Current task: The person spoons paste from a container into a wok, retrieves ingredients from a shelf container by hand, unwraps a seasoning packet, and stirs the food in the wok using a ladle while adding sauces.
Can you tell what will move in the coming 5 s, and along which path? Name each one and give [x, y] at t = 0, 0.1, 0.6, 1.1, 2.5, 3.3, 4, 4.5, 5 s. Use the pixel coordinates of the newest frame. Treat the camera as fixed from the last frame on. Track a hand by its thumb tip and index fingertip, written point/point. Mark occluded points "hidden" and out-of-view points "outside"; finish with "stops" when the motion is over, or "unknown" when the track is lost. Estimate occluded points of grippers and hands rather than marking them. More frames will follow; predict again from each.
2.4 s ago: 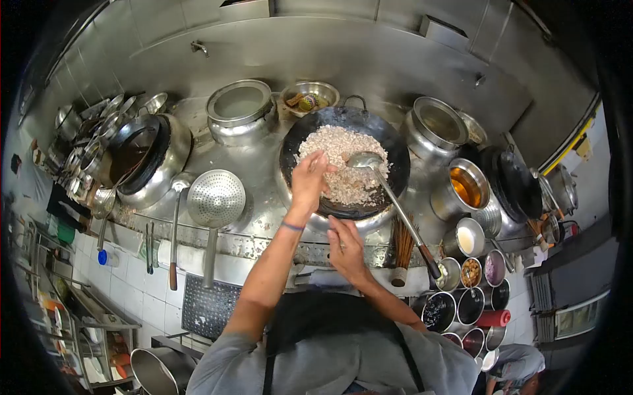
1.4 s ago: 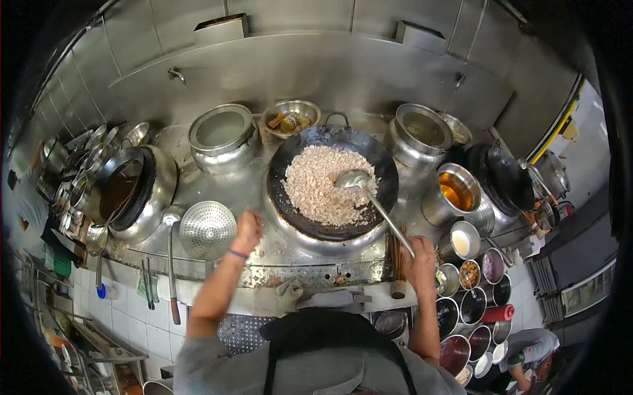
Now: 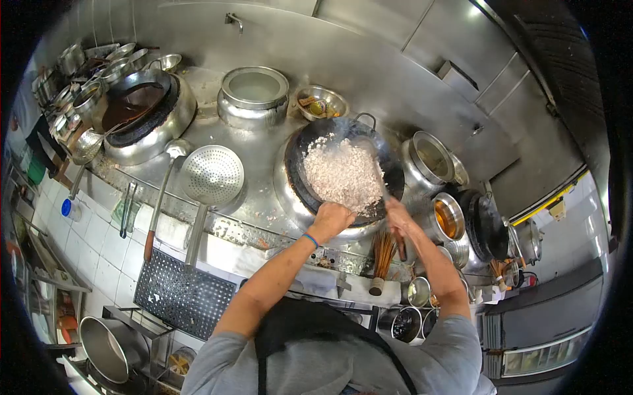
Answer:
long steel ladle with wooden handle: [384, 191] [371, 200] [386, 186] [382, 181] [388, 199] [396, 201] [381, 211] [393, 203] [382, 218]
right hand: [389, 201]/[387, 199] [380, 206]/[374, 210] [392, 209]/[393, 194] [389, 198]/[389, 182] [385, 224]/[393, 207] [409, 232]/[409, 213] [395, 237]/[394, 221] [401, 235]/[402, 218] [390, 237]/[387, 225]

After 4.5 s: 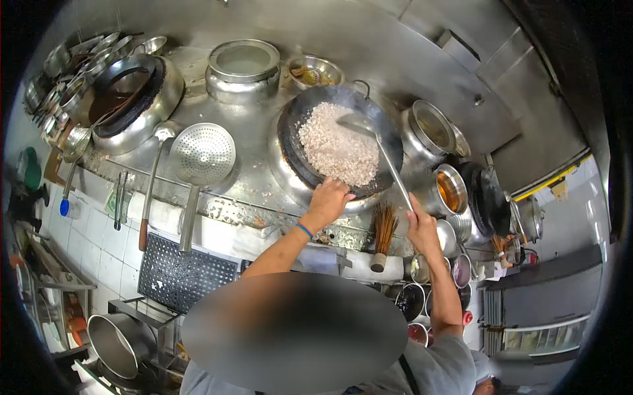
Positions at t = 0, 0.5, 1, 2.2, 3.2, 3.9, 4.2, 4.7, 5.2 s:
long steel ladle with wooden handle: [395, 175] [383, 191] [377, 192] [401, 156] [385, 178] [381, 191] [395, 206] [396, 194] [381, 165]
left hand: [352, 197]/[344, 193] [352, 197]/[345, 193] [352, 197]/[345, 193] [352, 195]/[345, 193] [354, 207]/[341, 208] [351, 195]/[338, 198] stops
right hand: [403, 210]/[404, 192] [391, 212]/[388, 198] [384, 211]/[385, 196] [410, 172]/[409, 158] [391, 185]/[386, 181] [386, 222]/[393, 201] [407, 237]/[408, 218] [407, 223]/[410, 202] [394, 185]/[393, 165]

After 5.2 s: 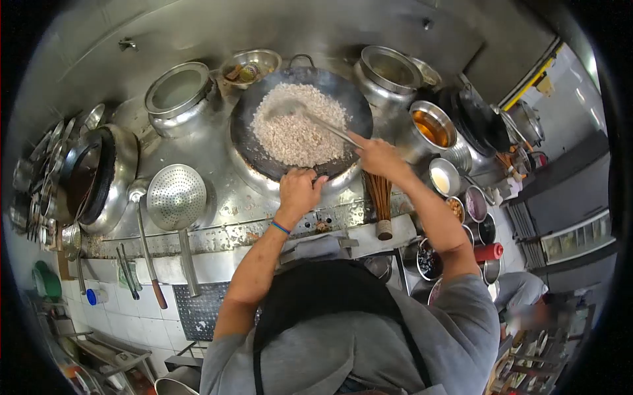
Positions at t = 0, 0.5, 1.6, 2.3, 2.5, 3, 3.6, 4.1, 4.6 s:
long steel ladle with wooden handle: [341, 134] [335, 120] [334, 133] [350, 155] [351, 144] [359, 156] [388, 171] [356, 146] [368, 155]
right hand: [364, 149]/[355, 129] [353, 133]/[343, 115] [346, 148]/[343, 135] [360, 165]/[356, 165] [361, 165]/[358, 149] [375, 188]/[371, 164] [413, 207]/[408, 182] [375, 186]/[375, 160] [375, 198]/[382, 175]

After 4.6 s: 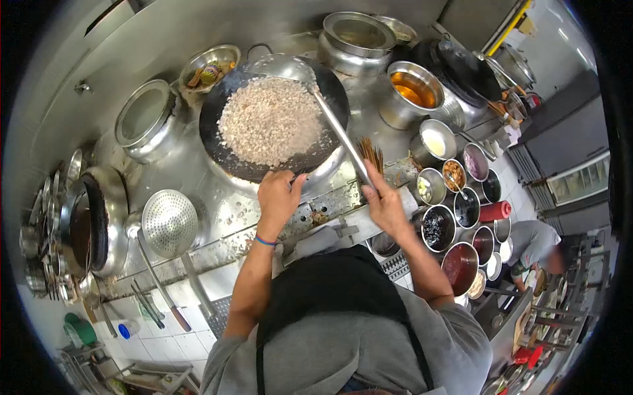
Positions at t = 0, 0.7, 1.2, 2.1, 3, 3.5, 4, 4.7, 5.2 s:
long steel ladle with wooden handle: [346, 142] [332, 174] [365, 204] [450, 293] [448, 285] [442, 283] [451, 283] [457, 284] [448, 282]
left hand: [305, 177]/[292, 186] [304, 176]/[290, 186] [301, 176]/[288, 184] [422, 214]/[402, 216] [425, 221]/[411, 227] [415, 219]/[406, 232] [412, 223]/[406, 230] [420, 220]/[412, 231] [421, 215]/[415, 229]
right hand: [363, 188]/[365, 161] [343, 211]/[345, 191] [355, 249]/[361, 227] [433, 317]/[442, 304] [438, 313]/[437, 298] [429, 311]/[433, 297] [434, 310]/[440, 297] [442, 310]/[445, 296] [432, 307]/[439, 293]

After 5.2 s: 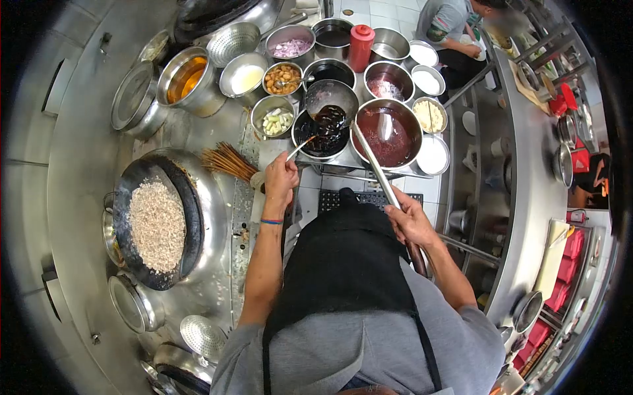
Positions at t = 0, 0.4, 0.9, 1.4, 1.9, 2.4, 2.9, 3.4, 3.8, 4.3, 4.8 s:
long steel ladle with wooden handle: [376, 167] [371, 167] [386, 157] [370, 169] [389, 136] [205, 188] [185, 192] [186, 196] [187, 169] [161, 163] [147, 179]
left hand: [283, 153]/[292, 168] [297, 141]/[298, 156] [288, 158]/[296, 173] [306, 139]/[306, 154] [279, 215]/[273, 230] [244, 284]/[251, 289] [181, 263]/[181, 261] stops
right hand: [386, 208]/[384, 183] [393, 202]/[380, 188] [398, 199]/[393, 178] [397, 205]/[382, 194] [399, 196]/[393, 178] [218, 217]/[200, 207] [178, 226]/[180, 226] [194, 216]/[179, 214] [193, 201]/[177, 196] [167, 197]/[154, 192] [153, 209]/[138, 206]

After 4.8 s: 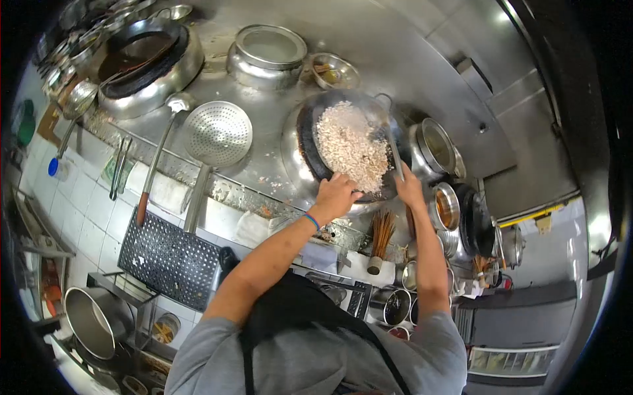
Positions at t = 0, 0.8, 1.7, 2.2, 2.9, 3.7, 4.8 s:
large black wok: [356, 145] [354, 145] [357, 151] [354, 147] [352, 145] [353, 137] [364, 131]
long steel ladle with wooden handle: [398, 161] [391, 221] [424, 196] [385, 173] [402, 195] stops
left hand: [360, 196]/[352, 189] [364, 197]/[352, 198] [364, 198]/[354, 196] [365, 197]/[354, 195] [371, 200]/[361, 197] [375, 186]/[368, 181] [390, 170]/[378, 166]
right hand: [396, 178]/[400, 161] [402, 250]/[404, 229] [420, 226]/[427, 211] [388, 171]/[392, 163] [400, 230]/[401, 220] [330, 265]/[330, 265] [336, 266]/[335, 267]

